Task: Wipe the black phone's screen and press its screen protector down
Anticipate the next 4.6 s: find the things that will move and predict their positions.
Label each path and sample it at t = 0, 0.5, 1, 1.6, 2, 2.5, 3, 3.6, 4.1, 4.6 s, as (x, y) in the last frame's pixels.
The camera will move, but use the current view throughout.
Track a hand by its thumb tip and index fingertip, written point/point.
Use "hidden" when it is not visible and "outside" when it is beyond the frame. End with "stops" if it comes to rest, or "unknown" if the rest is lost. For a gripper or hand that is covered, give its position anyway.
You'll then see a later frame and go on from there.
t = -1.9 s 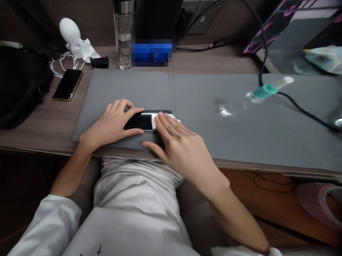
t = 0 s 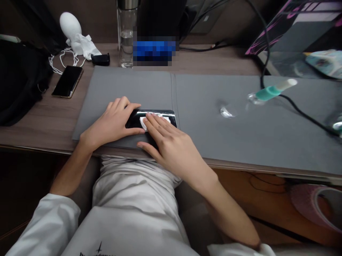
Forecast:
folded white wipe: (148, 123) (145, 119) (136, 111) (131, 112) (127, 120) (130, 126) (149, 115) (161, 112) (163, 125) (161, 113)
left hand: (143, 130)/(140, 108) (142, 132)/(142, 106) (135, 133)/(136, 94) (132, 132)/(134, 95) (129, 130)/(133, 97) (132, 137)/(136, 103) (133, 130)/(136, 110) stops
right hand: (138, 143)/(142, 120) (136, 140)/(141, 117) (129, 129)/(130, 110) (118, 131)/(123, 111) (115, 143)/(122, 118) (121, 148)/(126, 124) (145, 129)/(145, 113) (159, 124)/(157, 110) (158, 137)/(160, 122) (157, 128)/(158, 109)

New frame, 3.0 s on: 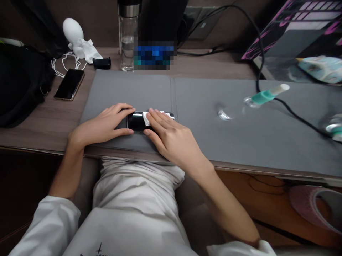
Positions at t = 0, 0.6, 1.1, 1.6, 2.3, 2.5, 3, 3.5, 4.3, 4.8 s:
folded white wipe: (150, 117) (162, 114) (164, 127) (162, 115) (160, 129) (170, 133) (199, 122) (198, 119) (197, 115) (197, 115)
clear glass screen protector: (141, 122) (141, 122) (141, 122) (141, 122) (141, 122) (141, 122) (141, 122) (154, 122) stops
left hand: (134, 132)/(136, 112) (136, 132)/(137, 113) (136, 132)/(137, 113) (135, 132)/(138, 113) (135, 131)/(137, 112) (135, 131)/(137, 112) (136, 129)/(139, 118) stops
right hand: (146, 131)/(146, 115) (160, 126)/(157, 113) (158, 139)/(161, 125) (158, 130)/(158, 112) (173, 140)/(155, 128) (186, 138)/(165, 129) (188, 130)/(186, 109) (174, 131)/(166, 116) stops

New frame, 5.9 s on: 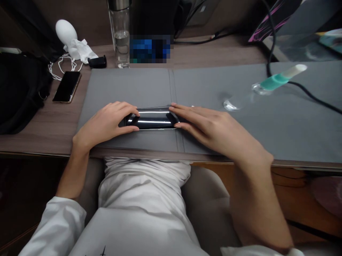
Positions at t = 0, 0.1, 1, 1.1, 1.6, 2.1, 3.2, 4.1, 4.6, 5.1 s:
left hand: (137, 128)/(137, 118) (137, 128)/(138, 118) (137, 128)/(140, 117) (137, 128)/(141, 117) (137, 128)/(140, 118) (137, 128)/(140, 118) (137, 128)/(141, 118) (137, 129)/(142, 118) (137, 129)/(141, 118) (138, 129)/(141, 111)
right hand: (178, 125)/(165, 109) (178, 125)/(166, 109) (175, 126)/(170, 106) (175, 126)/(169, 107) (174, 126)/(169, 107) (174, 125)/(169, 106) (174, 126)/(168, 107) (170, 127)/(165, 107) stops

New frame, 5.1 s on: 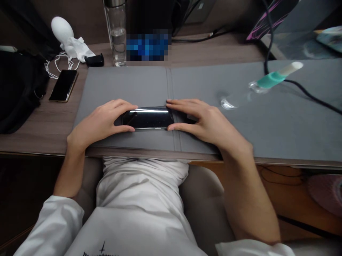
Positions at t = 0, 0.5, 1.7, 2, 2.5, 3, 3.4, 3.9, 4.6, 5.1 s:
left hand: (135, 128)/(138, 110) (131, 129)/(135, 108) (132, 134)/(132, 105) (135, 135)/(128, 113) (135, 134)/(128, 112) (135, 134)/(129, 112) (133, 134)/(128, 112) (132, 131)/(127, 111) (134, 133)/(127, 112) (133, 132)/(127, 115)
right hand: (167, 128)/(162, 106) (167, 129)/(163, 107) (166, 129)/(163, 105) (166, 133)/(165, 101) (165, 132)/(164, 103) (162, 132)/(161, 102) (163, 131)/(162, 104) (165, 130)/(164, 101) (163, 135)/(164, 102) (123, 147)/(124, 123)

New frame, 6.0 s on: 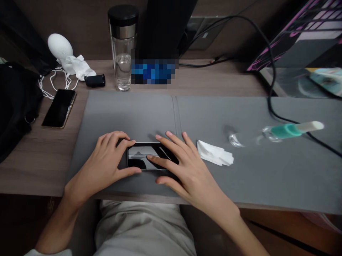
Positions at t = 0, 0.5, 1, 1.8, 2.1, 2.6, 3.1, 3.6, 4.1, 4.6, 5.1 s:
folded white wipe: (215, 153) (215, 153) (215, 153) (215, 153) (215, 153) (215, 153) (202, 148) (181, 157) (171, 150) (167, 146) (160, 149)
right hand: (154, 180)/(149, 158) (179, 169)/(170, 157) (188, 158)/(176, 158) (193, 154)/(180, 157) (195, 154)/(181, 158) (223, 154)/(229, 132) (208, 154)/(199, 149) (186, 165)/(177, 154) (176, 168)/(169, 149) (161, 173)/(164, 144) (159, 172)/(159, 144)

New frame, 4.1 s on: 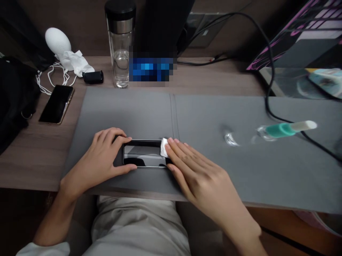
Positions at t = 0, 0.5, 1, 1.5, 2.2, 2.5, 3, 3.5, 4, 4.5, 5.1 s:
folded white wipe: (166, 147) (162, 143) (155, 146) (151, 149) (138, 147) (128, 152) (125, 158) (125, 153) (128, 159) (158, 155) (147, 142)
left hand: (136, 165)/(131, 141) (136, 165)/(130, 141) (137, 166)/(130, 141) (137, 166)/(131, 142) (138, 167)/(131, 143) (136, 164)/(131, 142) (139, 166)/(136, 129) (139, 165)/(135, 129) (137, 166)/(136, 133) (140, 172)/(135, 142) (141, 173)/(133, 140)
right hand: (171, 165)/(164, 146) (156, 170)/(160, 141) (154, 168)/(155, 141) (150, 174)/(151, 145) (132, 178)/(138, 147) (124, 183)/(128, 151) (120, 188)/(124, 155) (118, 183)/(122, 149) (126, 193)/(126, 156) (157, 181)/(160, 153) (147, 169)/(146, 137)

